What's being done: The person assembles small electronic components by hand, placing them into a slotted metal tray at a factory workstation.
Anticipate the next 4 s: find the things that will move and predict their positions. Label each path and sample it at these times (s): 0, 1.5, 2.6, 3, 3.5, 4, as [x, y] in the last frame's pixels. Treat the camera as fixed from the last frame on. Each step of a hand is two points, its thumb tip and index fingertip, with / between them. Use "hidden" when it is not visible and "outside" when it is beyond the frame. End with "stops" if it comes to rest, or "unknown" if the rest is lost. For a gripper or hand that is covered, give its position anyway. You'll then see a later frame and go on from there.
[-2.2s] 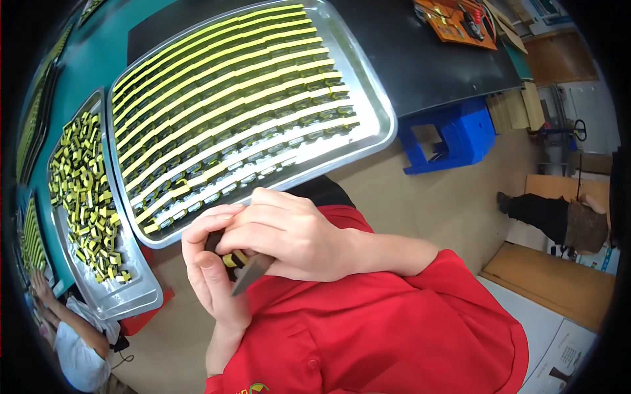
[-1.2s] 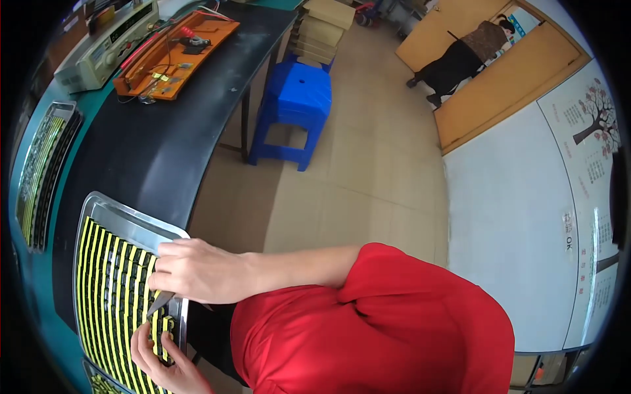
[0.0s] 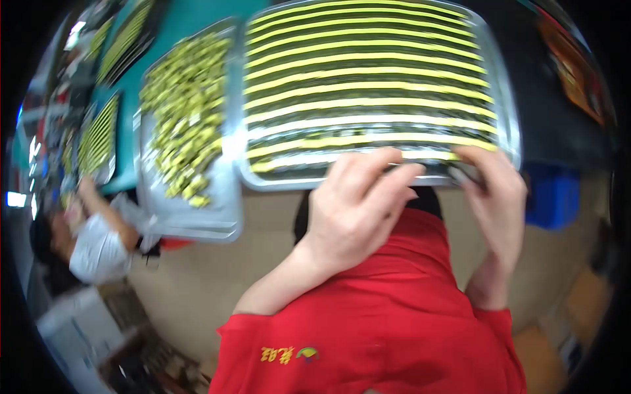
red-handled pliers: [471, 174] [459, 204] [410, 210] [412, 233] [406, 253] [387, 263]
dark square plate: hidden [198, 225] [301, 227] [317, 234] [323, 235] [326, 236]
small yellow and black transformer: [199, 201] [215, 200] [363, 226] [356, 232] [353, 234] [347, 234]
left hand: [394, 189]/[408, 170] [225, 206]/[205, 198] [281, 218]/[321, 175] [248, 201]/[334, 156] [253, 215]/[358, 163] [244, 238]/[357, 165]
right hand: [469, 176]/[464, 151] [441, 200]/[429, 180] [375, 244]/[361, 208] [365, 246]/[362, 216] [367, 240]/[361, 222] [366, 234]/[354, 221]

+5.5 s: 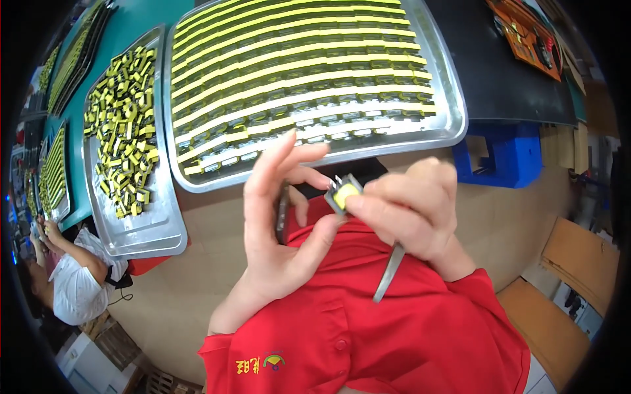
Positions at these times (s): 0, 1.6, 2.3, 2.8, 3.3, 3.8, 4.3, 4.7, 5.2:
red-handled pliers: [393, 264] [432, 146] [494, 147] [381, 114] [336, 159] [365, 174] [339, 190] [338, 203] [340, 190]
dark square plate: [282, 213] hidden [137, 223] [134, 236] [158, 246] [228, 207] [236, 197] [237, 199] [252, 201]
small yellow and black transformer: [345, 194] [402, 127] [399, 122] stops
small yellow and black transformer: hidden hidden hidden [137, 212] [183, 208] [304, 188] [289, 202] stops
left hand: [339, 215]/[285, 131] [375, 138]/[379, 123] [143, 203]/[133, 185] [143, 219]/[125, 213] [186, 216]/[152, 200] [257, 202]/[241, 154] [158, 182]/[252, 106] [154, 216]/[267, 114] [164, 191]/[251, 109]
right hand: [363, 199]/[360, 194] [425, 144]/[421, 122] [531, 127]/[529, 103] [359, 151]/[369, 156] [291, 205]/[268, 164] [317, 200]/[301, 167] [302, 211]/[289, 182] [295, 213]/[286, 183] [302, 215]/[289, 180]

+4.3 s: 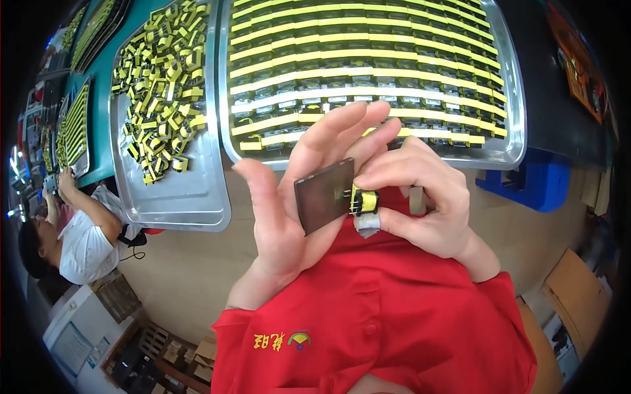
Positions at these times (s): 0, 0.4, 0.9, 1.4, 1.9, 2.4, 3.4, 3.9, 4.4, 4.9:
red-handled pliers: [417, 200] [415, 213] [419, 201] [414, 231] [417, 162] [405, 164] [391, 203] [388, 209] [388, 203] [386, 200]
dark square plate: [324, 195] [329, 199] [332, 197] [325, 207] [310, 207] [312, 201] hidden hidden hidden hidden
small yellow and black transformer: [364, 201] [365, 201] [368, 199] [368, 209] [367, 186] [360, 188] [355, 213] [356, 219] [342, 211] [343, 204]
left hand: [226, 164]/[350, 94] [219, 206]/[364, 106] [224, 170]/[339, 93] [222, 208]/[357, 107] [365, 206]/[362, 164] [355, 207]/[351, 163] [342, 210]/[359, 186] [343, 213]/[361, 198] [331, 209]/[348, 189] [330, 205]/[348, 177]
right hand: [373, 211]/[370, 182] [366, 212]/[368, 183] [372, 215]/[370, 180] [381, 211]/[370, 187] [401, 192]/[360, 170] [383, 195]/[344, 176] [411, 188]/[384, 159] [402, 186]/[380, 161] [409, 183]/[384, 162] [411, 184]/[385, 161]

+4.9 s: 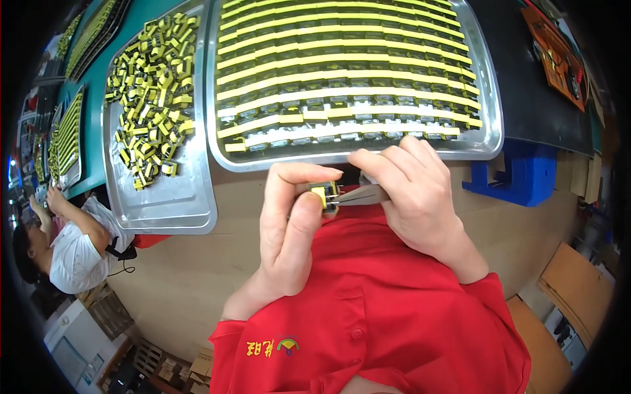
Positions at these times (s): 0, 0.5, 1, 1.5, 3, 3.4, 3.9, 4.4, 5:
red-handled pliers: [367, 195] [408, 187] [396, 207] [401, 169] [388, 246] [359, 243] [403, 209] [496, 183] [477, 156]
dark square plate: hidden [301, 212] [305, 215] [309, 217] [329, 226] [327, 213] [326, 201] [353, 203] [346, 212]
small yellow and black transformer: [323, 197] [339, 205] [384, 285] [376, 226] [348, 230] [347, 225] [377, 193] [481, 162] [465, 135]
left hand: [311, 198]/[327, 171] [340, 217]/[339, 188] [366, 284]/[369, 260] [353, 224]/[359, 176] [259, 225]/[359, 135] [318, 204]/[352, 153] [355, 201]/[343, 148] [392, 212]/[388, 160] [375, 211]/[385, 185]
right hand: [391, 180]/[362, 157] [366, 209]/[344, 176] [383, 280]/[341, 237] [376, 223]/[356, 188] [358, 223]/[356, 205] [347, 227]/[346, 208] [383, 203]/[389, 174] [468, 177]/[474, 154] [478, 159]/[475, 134]

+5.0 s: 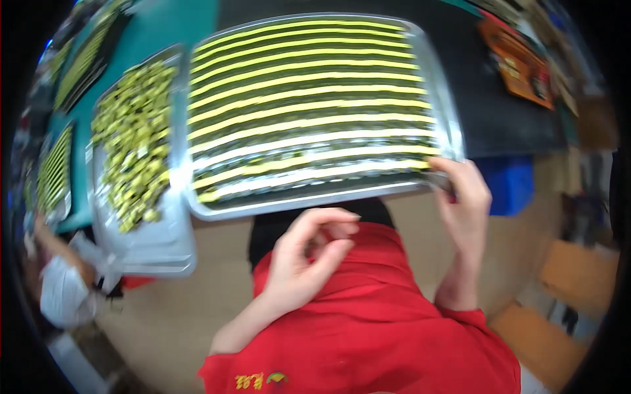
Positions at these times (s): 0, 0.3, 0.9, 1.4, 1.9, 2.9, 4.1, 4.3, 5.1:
red-handled pliers: [444, 181] [486, 191] [455, 205] [356, 248] [375, 236] [406, 239] [361, 270] [357, 267] [308, 269]
dark square plate: [315, 246] [240, 242] [154, 231] hidden hidden [277, 244] [270, 252] [269, 251] [239, 241]
small yellow and black transformer: [151, 215] [151, 215] [157, 206] [313, 240] [327, 232] [337, 238] [300, 249] [299, 248] [316, 246]
left hand: [344, 244]/[350, 220] [280, 239]/[281, 219] [165, 215]/[151, 208] [303, 252]/[306, 221] [329, 250]/[330, 213] [221, 202]/[281, 159] [198, 233]/[287, 164] [194, 241]/[284, 166] [279, 237]/[282, 176]
right hand: [446, 184]/[440, 160] [467, 186]/[464, 172] [427, 207]/[422, 199] [336, 243]/[324, 217] [344, 235]/[346, 217] [341, 255]/[339, 222] [318, 251]/[306, 233] [313, 254]/[302, 231] [303, 254]/[297, 237]

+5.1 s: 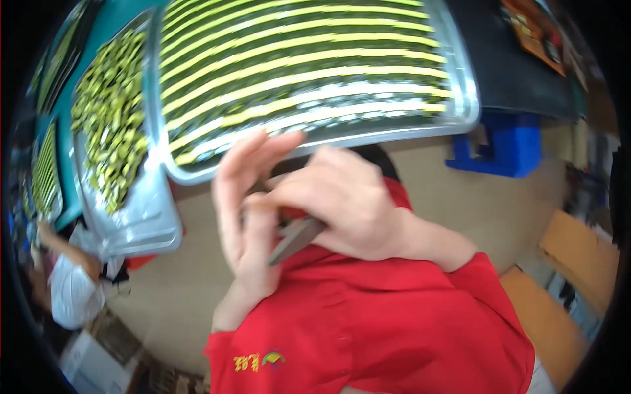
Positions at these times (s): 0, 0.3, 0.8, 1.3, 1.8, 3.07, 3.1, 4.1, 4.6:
red-handled pliers: [300, 236] [356, 242] [399, 203] [464, 133] [487, 120] [502, 92] [502, 92] [502, 92] hidden
dark square plate: [209, 215] [199, 212] [304, 204] [244, 224] [262, 222] hidden hidden hidden hidden
metal tray with rows of transformers: [311, 64] [311, 64] [311, 64] [311, 64] [311, 64] [306, 47] [307, 46] [309, 55] [312, 59]
small yellow and black transformer: [302, 210] [308, 209] [346, 198] [446, 116] [445, 109] [447, 90] [447, 85] [448, 86] [452, 91]
left hand: [250, 205]/[254, 130] [168, 218]/[181, 150] [351, 210]/[320, 130] [270, 214]/[270, 193] [285, 216]/[284, 189] [225, 213]/[209, 169] [227, 211]/[210, 168] [183, 108]/[194, 110] [197, 106]/[190, 113]
right hand: [291, 220]/[279, 201] [327, 211]/[321, 193] [365, 207]/[366, 179] [469, 133]/[464, 107] [485, 115]/[485, 90] [446, 35]/[448, 28] [446, 33]/[448, 26] [433, 8]/[437, 14] [440, 9]/[440, 16]

